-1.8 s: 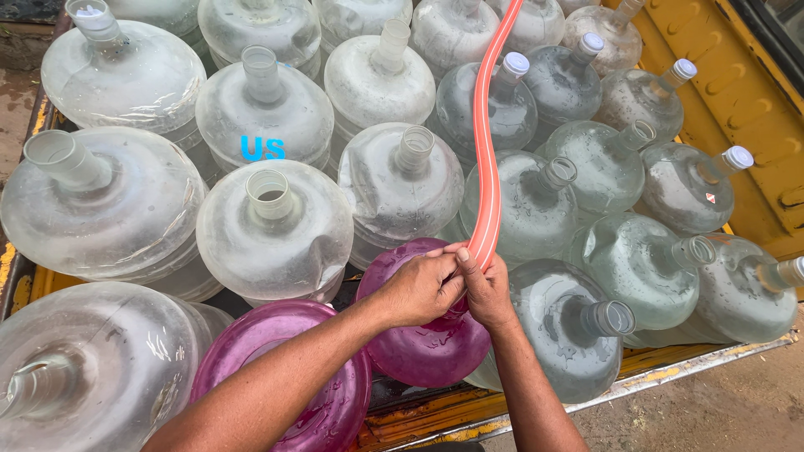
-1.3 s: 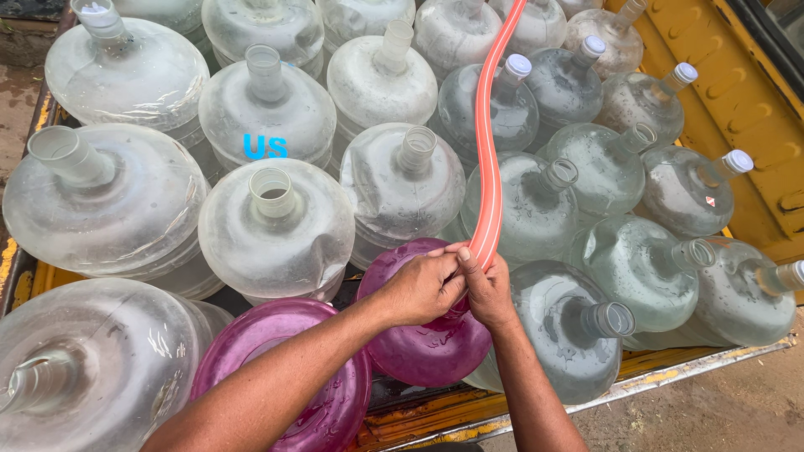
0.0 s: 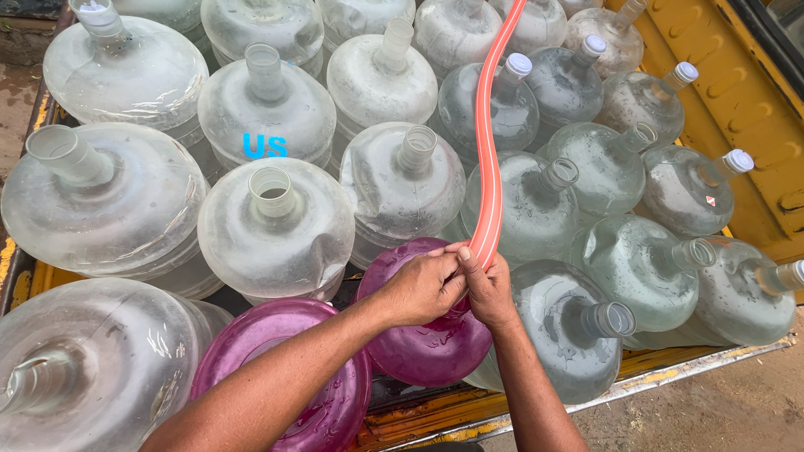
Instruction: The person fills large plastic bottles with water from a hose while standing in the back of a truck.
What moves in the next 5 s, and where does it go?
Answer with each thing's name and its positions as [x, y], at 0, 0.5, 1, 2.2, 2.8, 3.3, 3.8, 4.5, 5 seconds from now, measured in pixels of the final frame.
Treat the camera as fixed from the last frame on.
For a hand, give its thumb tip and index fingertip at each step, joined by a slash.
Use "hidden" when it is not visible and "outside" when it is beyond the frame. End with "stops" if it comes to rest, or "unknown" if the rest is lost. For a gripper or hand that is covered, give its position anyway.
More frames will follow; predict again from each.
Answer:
orange hose with white stripes: [486, 146] [486, 145] [489, 141] [490, 142] [494, 142] [501, 143] [505, 153] [512, 141] [519, 137]
left hand: [466, 279]/[467, 269] [465, 278]/[465, 270] [466, 271]/[467, 264] [471, 278]/[467, 273] [469, 278]/[465, 276] [468, 278]/[465, 275] [468, 279]/[463, 277] [473, 275]/[464, 273] [495, 247]/[480, 252]
right hand: [464, 250]/[448, 250] [464, 250]/[449, 250] [466, 241]/[448, 242] [467, 245]/[449, 246] [466, 240]/[443, 251] [465, 243]/[442, 253] [467, 248]/[442, 256] [471, 238]/[444, 249] [495, 204]/[463, 218]

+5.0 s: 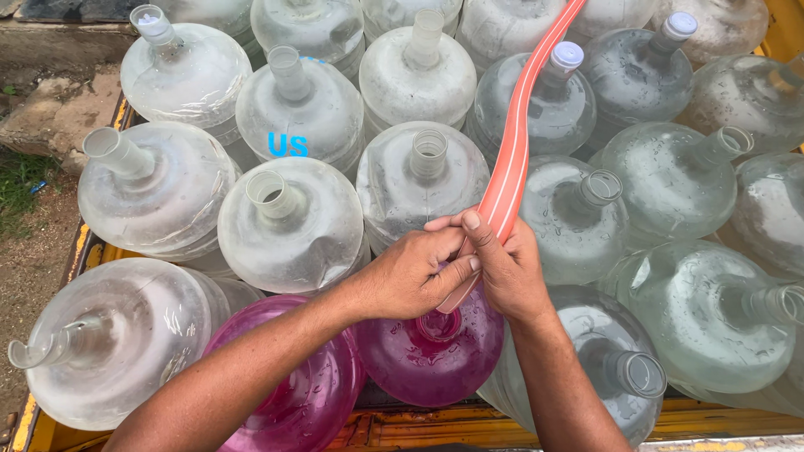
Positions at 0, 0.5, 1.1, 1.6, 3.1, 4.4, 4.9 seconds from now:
orange hose with white stripes: [515, 136] [544, 45] outside outside outside outside outside
left hand: [474, 266]/[460, 268] [481, 158]/[473, 161] [447, 99]/[447, 104] [450, 105]/[458, 108] [437, 101]/[444, 89] stops
right hand: [473, 217]/[441, 228] [486, 103]/[454, 122] [441, 52]/[420, 69] outside/[496, 15] [434, 74]/[419, 90] stops

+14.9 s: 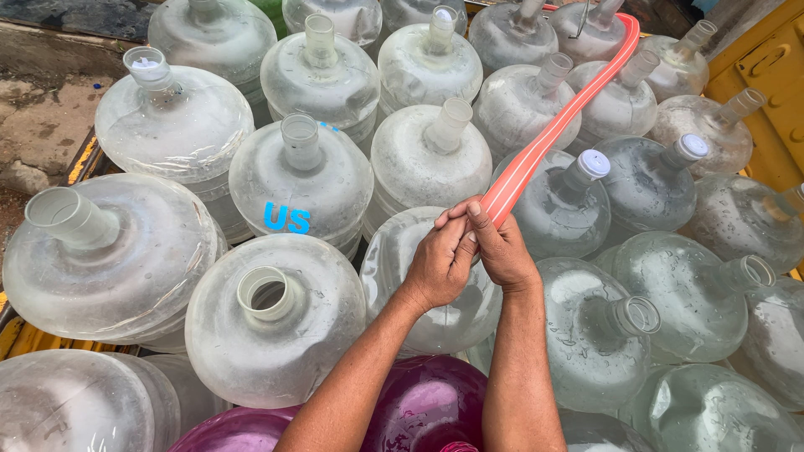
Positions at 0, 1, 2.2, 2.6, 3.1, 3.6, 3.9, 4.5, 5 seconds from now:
orange hose with white stripes: [554, 128] [554, 129] [568, 131] [569, 140] [574, 140] [588, 115] [585, 113] [573, 115] [578, 111]
left hand: [474, 233]/[481, 220] [474, 233]/[481, 221] [435, 366]/[413, 292] outside/[407, 387] [608, 368]/[603, 348] [477, 239]/[481, 232] [475, 232]/[484, 223] stops

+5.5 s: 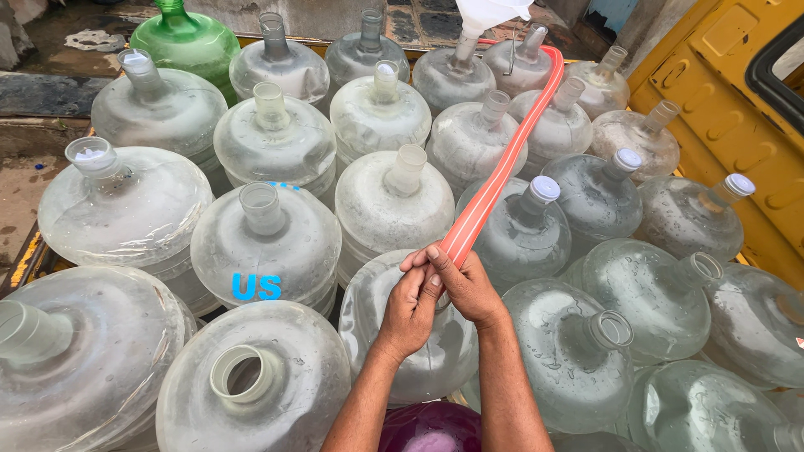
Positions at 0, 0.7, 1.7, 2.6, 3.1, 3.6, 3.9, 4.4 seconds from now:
orange hose with white stripes: [511, 153] [509, 158] [519, 144] [495, 144] stops
right hand: [432, 248]/[416, 266] [464, 237]/[434, 233] [479, 203]/[464, 223] [455, 209]/[443, 234] [442, 208]/[445, 242] [441, 209]/[441, 239] stops

